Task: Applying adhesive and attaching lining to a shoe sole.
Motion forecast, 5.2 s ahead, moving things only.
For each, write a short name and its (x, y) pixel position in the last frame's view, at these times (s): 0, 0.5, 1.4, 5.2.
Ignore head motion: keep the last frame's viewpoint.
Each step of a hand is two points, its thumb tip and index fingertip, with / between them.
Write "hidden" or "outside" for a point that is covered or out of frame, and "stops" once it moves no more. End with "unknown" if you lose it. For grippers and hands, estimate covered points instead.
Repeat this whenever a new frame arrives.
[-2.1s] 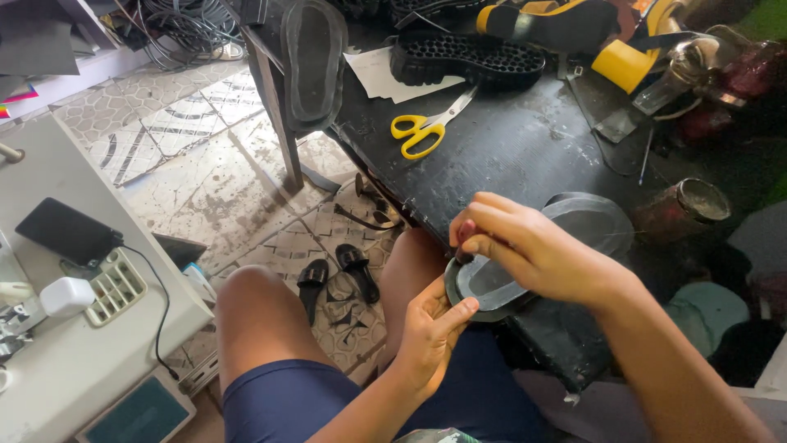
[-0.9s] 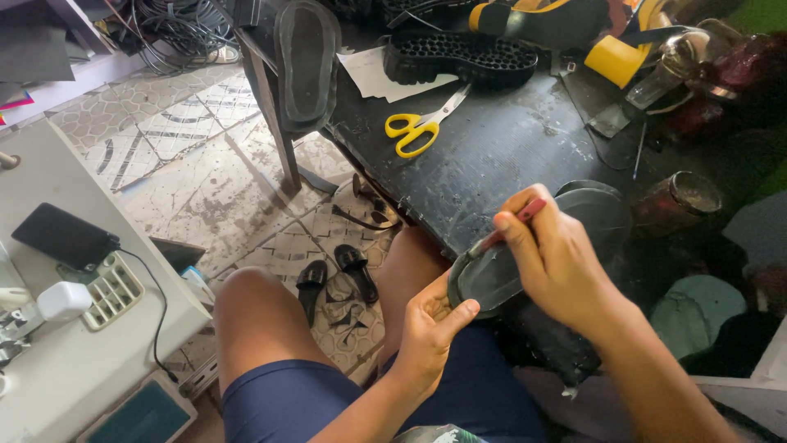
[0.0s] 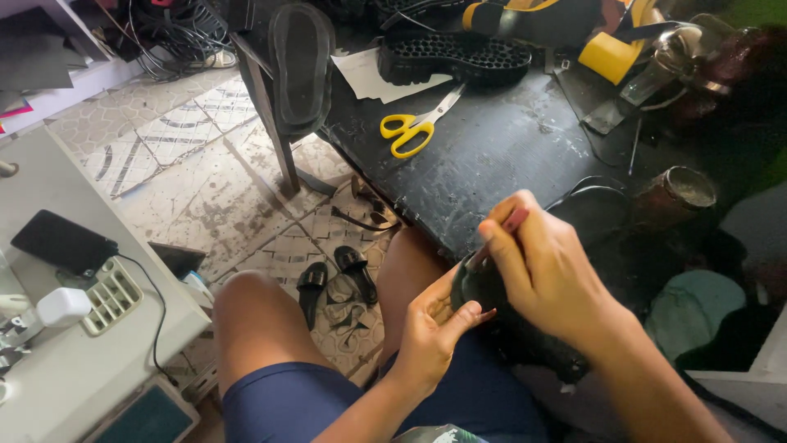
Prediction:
red-handled glue brush: (498, 235) (545, 219) (533, 252) hidden
left hand: (479, 302)/(479, 259) (481, 301)/(480, 260) (491, 299)/(489, 256) (340, 199)/(254, 183)
right hand: (488, 227)/(495, 228) (543, 195)/(542, 207) (543, 231)/(539, 247) unknown

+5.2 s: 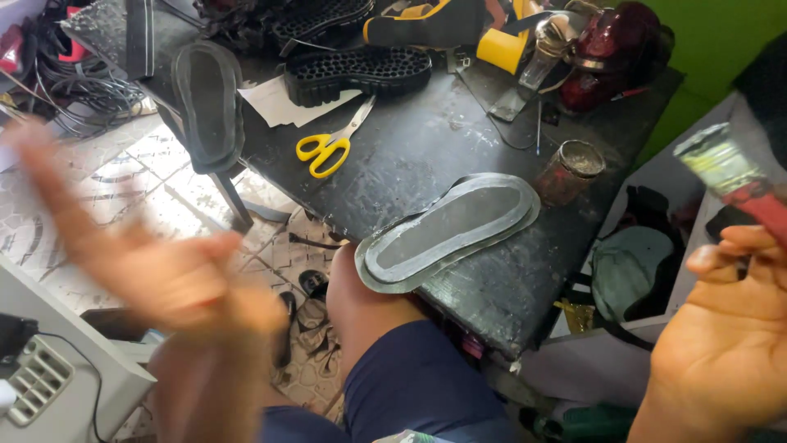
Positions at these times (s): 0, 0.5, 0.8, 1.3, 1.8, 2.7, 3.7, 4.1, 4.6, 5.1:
red-handled glue brush: hidden outside (681, 195) (474, 242) (354, 202) (389, 280) (453, 278) (466, 294) (462, 312) (526, 377)
dark grey insole with lining: (448, 231) (448, 231) (448, 231) (448, 231) (423, 222) (413, 232) (438, 234) (444, 242) (454, 243) (440, 235)
left hand: (228, 226)/(142, 227) (609, 332)/(580, 365) (349, 371)/(332, 369) (298, 254)/(339, 250) (296, 277)/(340, 255) (285, 287)/(339, 259) (313, 284)/(357, 262) (332, 279)/(368, 264) (399, 292)/(405, 286) (415, 295)/(416, 288)

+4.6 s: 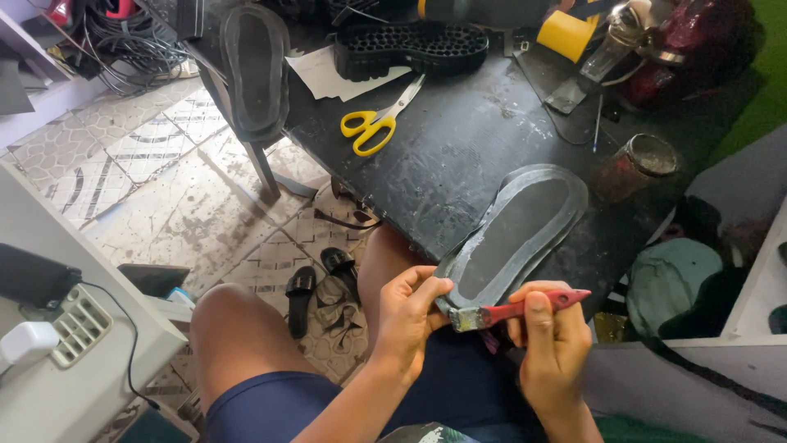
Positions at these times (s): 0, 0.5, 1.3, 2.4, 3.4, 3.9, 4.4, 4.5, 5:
red-handled glue brush: (514, 309) (587, 384) (624, 310) (559, 289) (519, 313) (522, 285) (716, 195) (709, 183) (678, 133)
dark grey insole with lining: (514, 236) (497, 226) (490, 227) (486, 233) (490, 232) (485, 232) (486, 238) (483, 235) (485, 208)
left hand: (445, 280)/(451, 274) (460, 284)/(460, 278) (440, 278)/(443, 274) (427, 284)/(432, 277) (422, 282)/(427, 278) (419, 282)/(425, 278) (418, 284)/(423, 279) (421, 282)/(424, 275) (422, 252)/(427, 246)
right hand: (537, 295)/(520, 298) (613, 389)/(590, 363) (627, 289)/(625, 305) (566, 256)/(573, 273) (522, 273)/(525, 286) (526, 247)/(524, 268) (706, 168)/(699, 185) (728, 160)/(724, 171) (695, 145)/(694, 128)

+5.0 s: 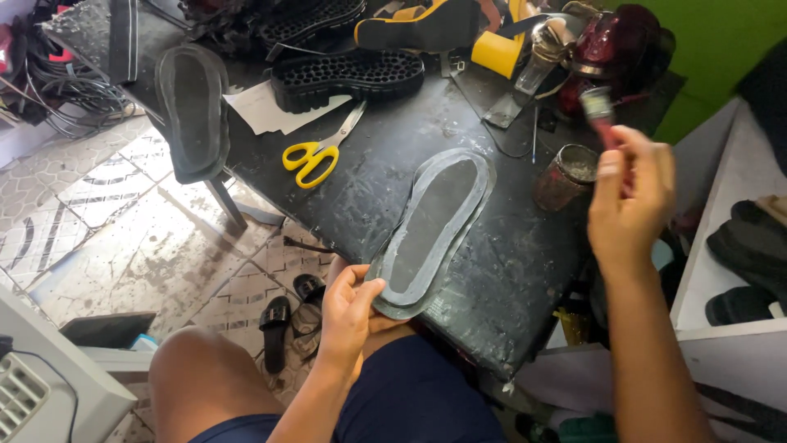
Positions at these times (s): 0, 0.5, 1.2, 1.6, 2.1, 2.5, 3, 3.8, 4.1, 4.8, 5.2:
red-handled glue brush: (611, 141) (585, 159) (584, 150) stops
dark grey insole with lining: (433, 231) (432, 231) (430, 232) (438, 219) (448, 139) (438, 131) stops
dark grey insole with lining: (193, 112) (193, 112) (193, 112) (193, 112) (193, 112) (193, 112) (196, 104) (428, 278) (443, 285) (472, 290) (476, 300)
left hand: (378, 280)/(384, 272) (375, 277)/(381, 270) (341, 281)/(326, 268) (399, 263)/(365, 242) (418, 175)/(379, 156) (373, 131)/(340, 115) (188, 122)/(168, 137) (336, 284)/(355, 260) (377, 274)/(395, 254) (384, 212)/(389, 214) (395, 237)/(392, 219)
right hand: (623, 154)/(620, 138) (582, 168)/(590, 156) (510, 212)/(509, 206) (517, 211)/(519, 205) (529, 206)/(530, 201) (532, 199)/(529, 196) (522, 194)/(523, 191) (586, 208)/(535, 201) (552, 250)/(530, 247) (555, 286)/(551, 271) (552, 287)/(548, 276)

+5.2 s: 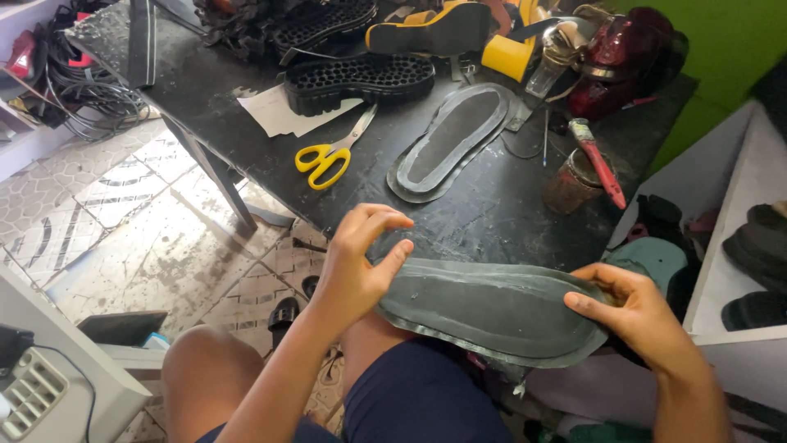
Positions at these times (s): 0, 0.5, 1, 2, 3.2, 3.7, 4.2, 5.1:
dark grey insole with lining: (489, 311) (495, 311) (490, 311) (480, 311) (483, 326) (480, 315) (484, 319) (480, 328)
left hand: (411, 248)/(409, 230) (413, 297)/(413, 295) (394, 246)/(391, 252) (394, 277)/(342, 242) (455, 308)/(443, 283) (452, 294)/(451, 283) (455, 291)/(453, 280) (456, 300)/(457, 278)
right hand: (570, 301)/(565, 289) (573, 300)/(567, 285) (569, 300)/(565, 285) (486, 300)/(491, 251) (495, 325)/(494, 302) (495, 310)/(495, 294) (486, 300)/(481, 287) (479, 298)/(478, 283)

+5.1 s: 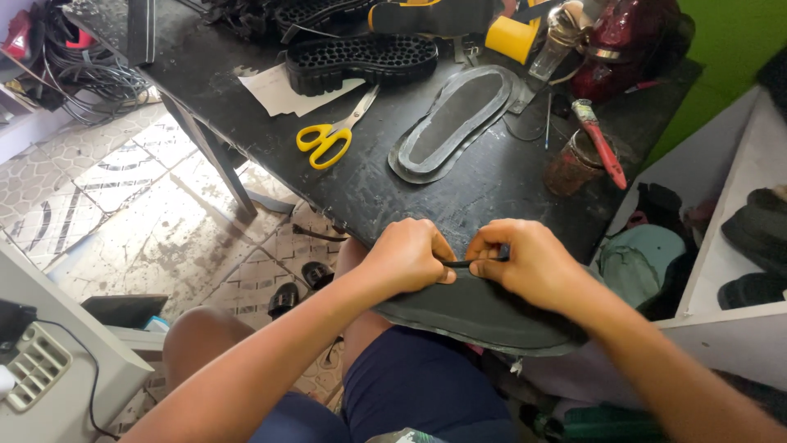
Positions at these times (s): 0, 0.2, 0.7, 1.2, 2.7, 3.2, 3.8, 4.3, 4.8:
dark grey insole with lining: (473, 308) (482, 302) (485, 281) stops
left hand: (450, 279)/(452, 258) (451, 277)/(454, 257) (468, 254)/(473, 242) (470, 252)/(479, 239) (464, 250)/(467, 254) (498, 266)/(498, 249) (503, 265)/(497, 258) (489, 272)/(494, 269) (470, 275)/(505, 250)
right hand: (473, 276)/(472, 262) (473, 273)/(474, 263) (491, 250)/(492, 248) (495, 245)/(493, 241) (529, 256)/(518, 245) (510, 252)/(512, 246) (522, 262)/(516, 248) (529, 268)/(514, 250) (534, 259)/(537, 243)

